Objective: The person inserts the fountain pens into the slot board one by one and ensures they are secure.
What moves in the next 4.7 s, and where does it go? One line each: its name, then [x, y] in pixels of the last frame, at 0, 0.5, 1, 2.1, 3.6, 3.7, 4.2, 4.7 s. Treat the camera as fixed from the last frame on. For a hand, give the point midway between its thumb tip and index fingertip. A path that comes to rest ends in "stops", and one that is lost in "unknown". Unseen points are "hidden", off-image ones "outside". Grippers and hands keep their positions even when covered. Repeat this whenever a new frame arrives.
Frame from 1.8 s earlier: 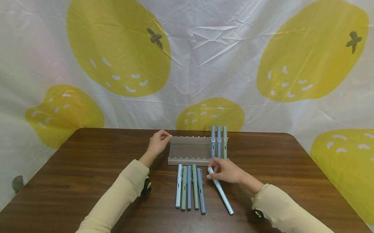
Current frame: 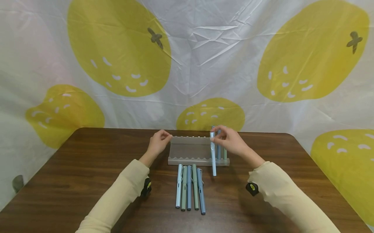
light blue fountain pen: [213, 154] [212, 144] [211, 139] [208, 144] stops
right hand: [211, 134] [212, 127] [212, 124] [209, 130] [209, 131] [208, 131] [209, 130] [209, 136]

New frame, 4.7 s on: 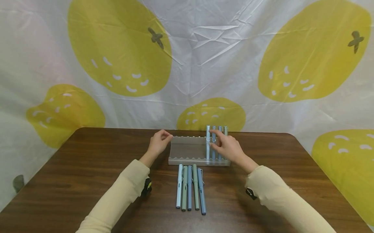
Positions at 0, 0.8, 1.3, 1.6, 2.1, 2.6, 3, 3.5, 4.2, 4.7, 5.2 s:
blue fountain pen: [202, 191] [202, 191] [202, 191] [202, 191] [201, 191] [206, 192] [207, 193] [212, 193] [214, 192] [214, 188] [211, 178]
right hand: [210, 136] [209, 150] [206, 159] [203, 166] [201, 169] [204, 170] [203, 171] [202, 173] [203, 170] [204, 165] [205, 156]

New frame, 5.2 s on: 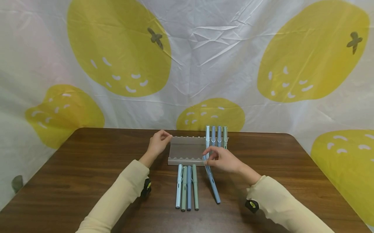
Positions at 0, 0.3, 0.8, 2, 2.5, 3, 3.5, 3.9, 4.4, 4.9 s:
blue fountain pen: [211, 179] [208, 172] [205, 159] [204, 141] stops
right hand: [205, 156] [204, 150] [203, 140] [206, 127] [204, 130] stops

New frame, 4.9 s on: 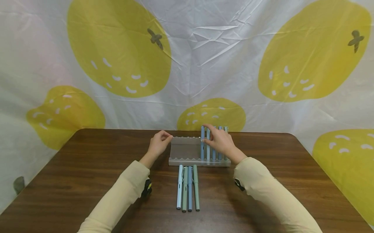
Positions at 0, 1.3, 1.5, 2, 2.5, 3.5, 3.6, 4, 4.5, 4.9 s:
green fountain pen: [196, 188] [196, 188] [196, 188] [196, 188] [196, 188] [208, 189] [208, 190] [210, 187] [207, 179] [205, 171]
right hand: [203, 132] [203, 143] [203, 148] [202, 158] [197, 165] [199, 170] [198, 170] [199, 166] [200, 155] [201, 150]

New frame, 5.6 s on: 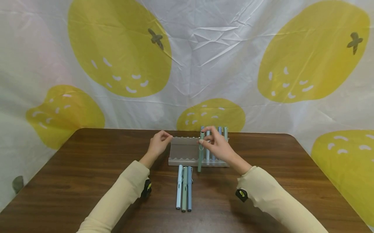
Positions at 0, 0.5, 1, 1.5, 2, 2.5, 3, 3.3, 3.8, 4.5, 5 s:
green fountain pen: [200, 152] [201, 144] [199, 142] stops
right hand: [203, 135] [202, 128] [202, 127] [200, 131] [199, 132] stops

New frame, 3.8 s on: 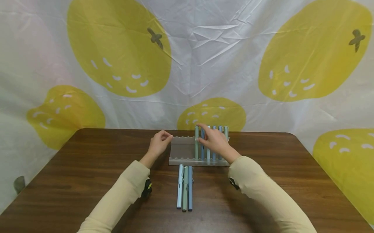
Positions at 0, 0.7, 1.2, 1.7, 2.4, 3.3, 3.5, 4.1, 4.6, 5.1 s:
blue fountain pen: [191, 188] [191, 188] [191, 188] [191, 188] [191, 188] [190, 189] [195, 190] [202, 192] [205, 193] [206, 191]
right hand: [198, 131] [198, 130] [197, 131] [198, 141] [198, 157] [192, 168] [194, 169] [195, 171] [194, 173] [196, 170]

